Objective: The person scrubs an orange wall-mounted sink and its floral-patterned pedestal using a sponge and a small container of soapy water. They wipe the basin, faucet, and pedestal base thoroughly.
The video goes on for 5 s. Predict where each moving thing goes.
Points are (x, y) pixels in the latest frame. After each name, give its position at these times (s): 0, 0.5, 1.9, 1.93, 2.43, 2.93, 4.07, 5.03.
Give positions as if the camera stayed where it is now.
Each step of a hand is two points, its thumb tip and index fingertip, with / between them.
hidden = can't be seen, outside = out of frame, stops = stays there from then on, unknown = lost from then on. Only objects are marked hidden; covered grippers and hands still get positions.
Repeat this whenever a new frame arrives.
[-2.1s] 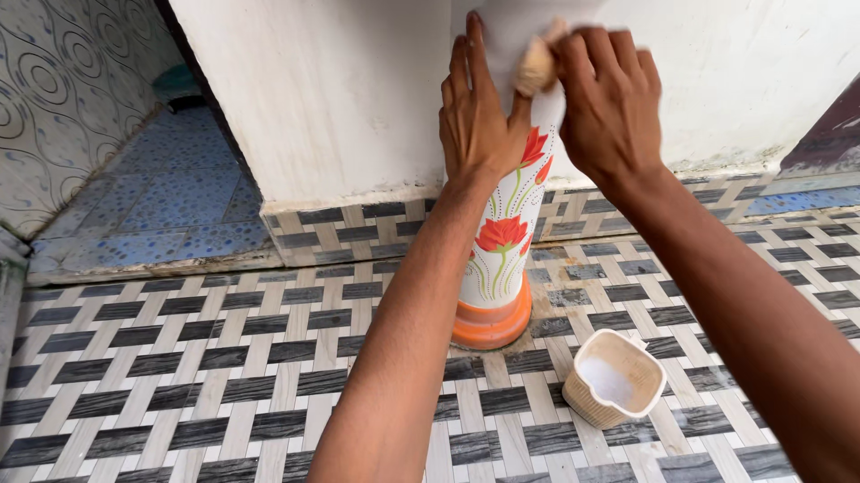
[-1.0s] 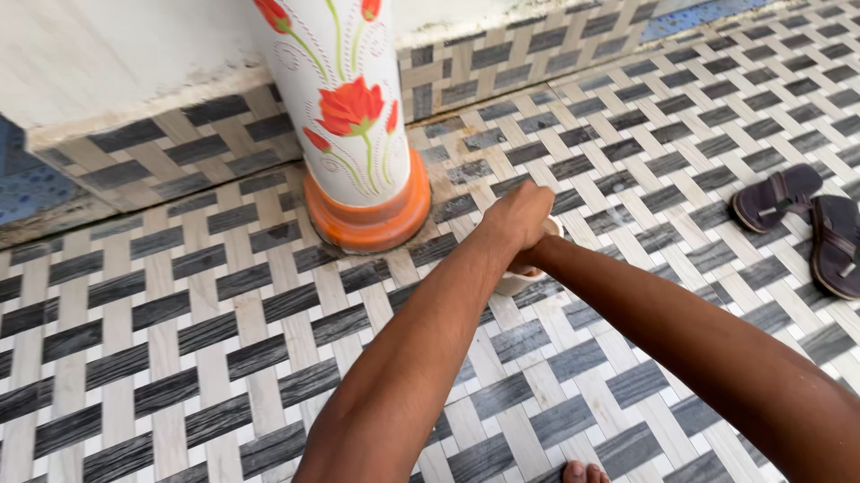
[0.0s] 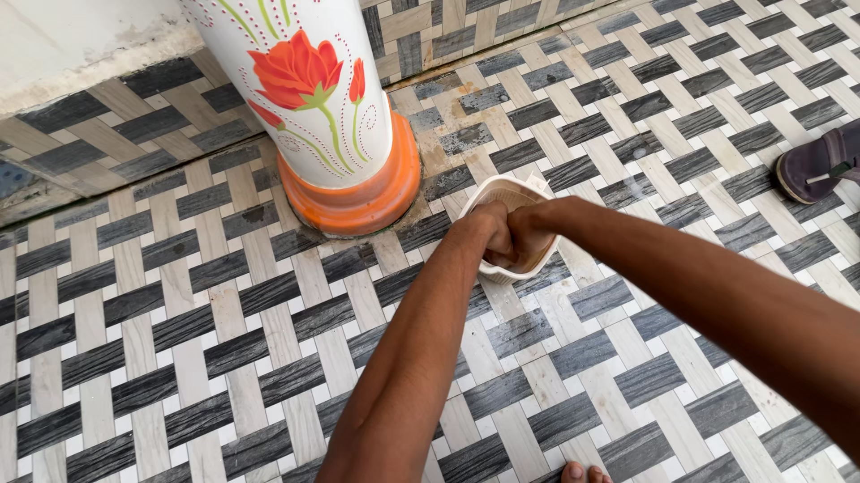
beige sponge: (519, 244) (505, 202) hidden hidden outside hidden outside hidden
left hand: (506, 258)/(500, 238) (518, 224)/(492, 191) outside outside outside outside outside outside
right hand: (527, 252)/(519, 254) (510, 213)/(510, 219) outside outside outside outside outside unknown

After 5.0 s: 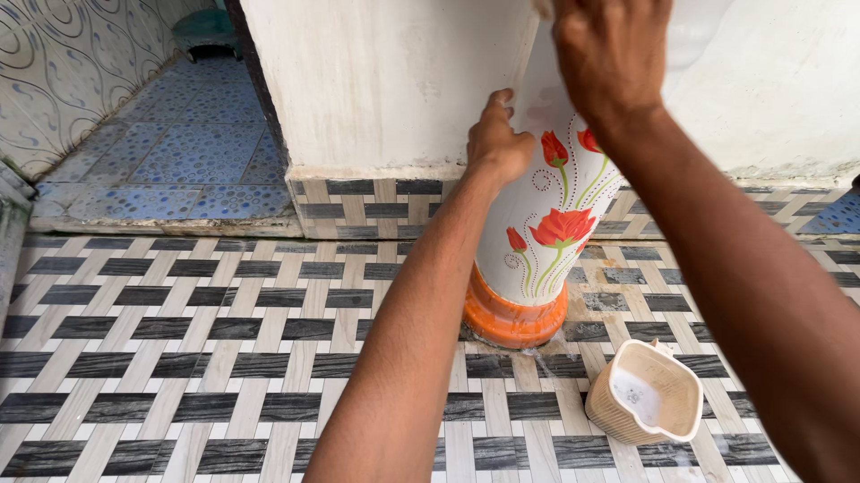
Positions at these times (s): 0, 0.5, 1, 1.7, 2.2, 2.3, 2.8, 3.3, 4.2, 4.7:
beige sponge: hidden hidden hidden (547, 109) (622, 28) (609, 37) (574, 74) (663, 45) outside outside
left hand: (520, 140)/(503, 91) (500, 145)/(490, 94) (549, 114)/(545, 44) (539, 134)/(536, 86) (577, 81)/(547, 38) (569, 90)/(545, 39) (547, 119)/(537, 45) (561, 113)/(547, 37) (557, 117)/(542, 40) (553, 120)/(540, 39)

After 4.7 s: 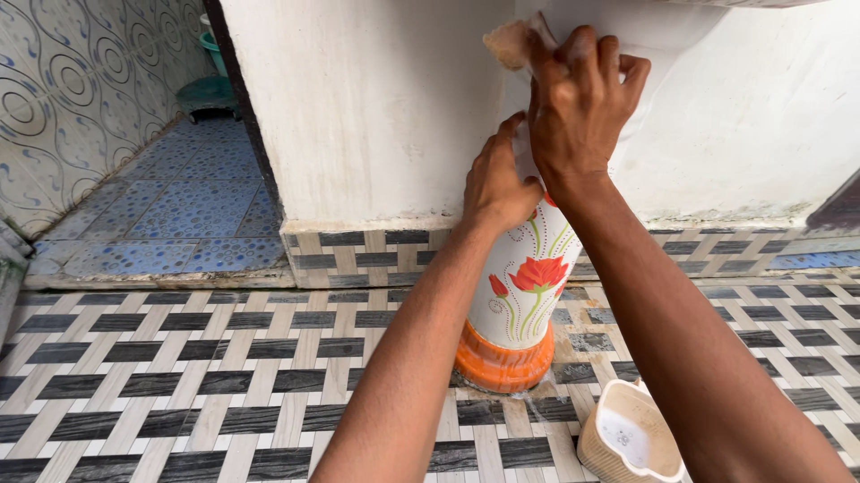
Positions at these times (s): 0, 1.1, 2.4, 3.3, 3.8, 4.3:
beige sponge: (517, 43) (616, 29) (615, 7) (678, 8) (597, 15) (625, 13)
left hand: (532, 180)/(518, 111) (541, 181)/(514, 118) (574, 93)/(539, 47) (670, 0)/(649, 6) outside/(556, 4) (603, 5)/(593, 7)
right hand: (548, 62)/(539, 35) (648, 51)/(655, 21) (642, 23)/(659, 23) (729, 1)/outside (627, 11)/(639, 15) (659, 11)/(688, 16)

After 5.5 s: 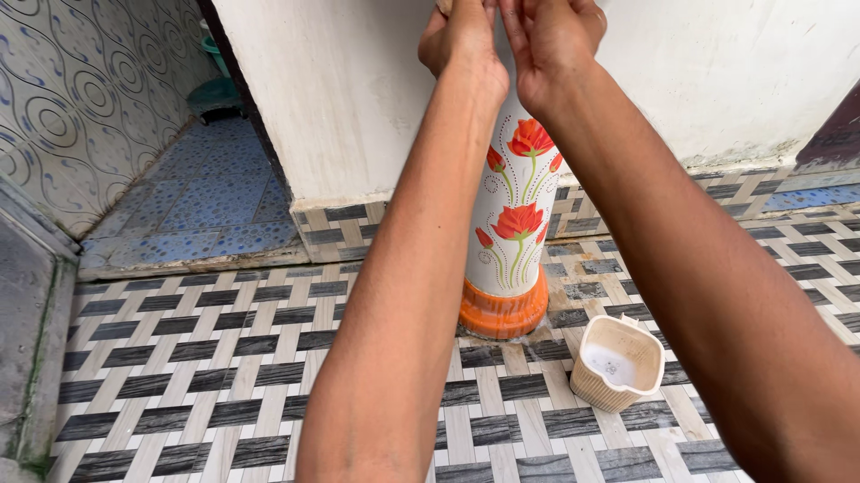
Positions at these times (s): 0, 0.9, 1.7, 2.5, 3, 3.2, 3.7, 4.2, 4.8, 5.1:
beige sponge: (446, 7) outside outside outside outside outside outside outside outside outside

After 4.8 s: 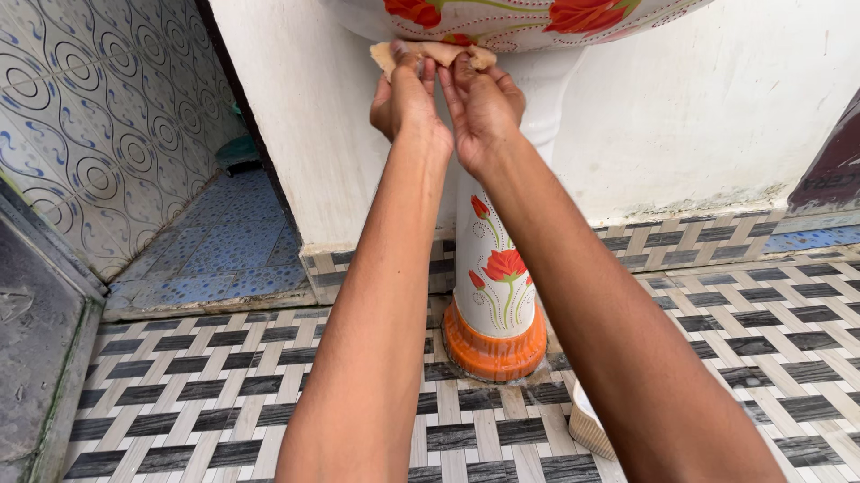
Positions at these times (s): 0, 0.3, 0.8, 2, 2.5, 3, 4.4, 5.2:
beige sponge: (433, 54) (483, 60) (538, 65) (542, 60) (453, 66) (606, 55) (561, 54) (395, 60)
left hand: (402, 44)/(415, 50) (466, 61)/(463, 57) (525, 65)/(512, 67) (525, 61)/(522, 59) (436, 59)/(437, 65) (593, 62)/(584, 55) (548, 68)/(546, 56) (367, 43)/(356, 51)
right hand: (465, 58)/(470, 60) (538, 64)/(535, 58) (566, 60)/(573, 53) (573, 55)/(576, 52) (494, 72)/(492, 68) (646, 48)/(636, 55) (586, 52)/(603, 45) (414, 129)/(424, 116)

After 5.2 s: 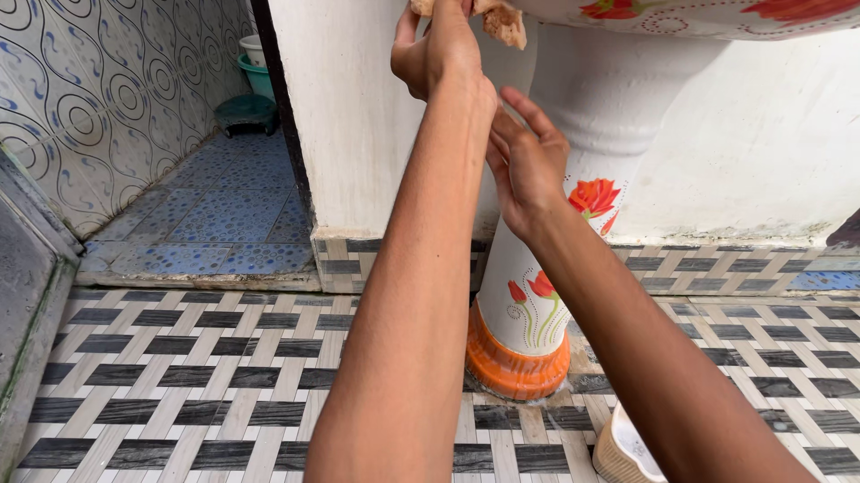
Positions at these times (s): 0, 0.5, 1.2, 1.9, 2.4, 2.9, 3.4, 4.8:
beige sponge: (484, 16) outside (605, 19) outside outside outside (743, 20) (835, 43)
left hand: outside outside (665, 33)/(624, 33) outside outside outside outside/(701, 25) (782, 60)/(770, 60)
right hand: (497, 107)/(504, 92) (577, 117)/(566, 114) (674, 27)/(677, 41) outside/(812, 8) outside outside (857, 7)/outside (852, 33)/outside

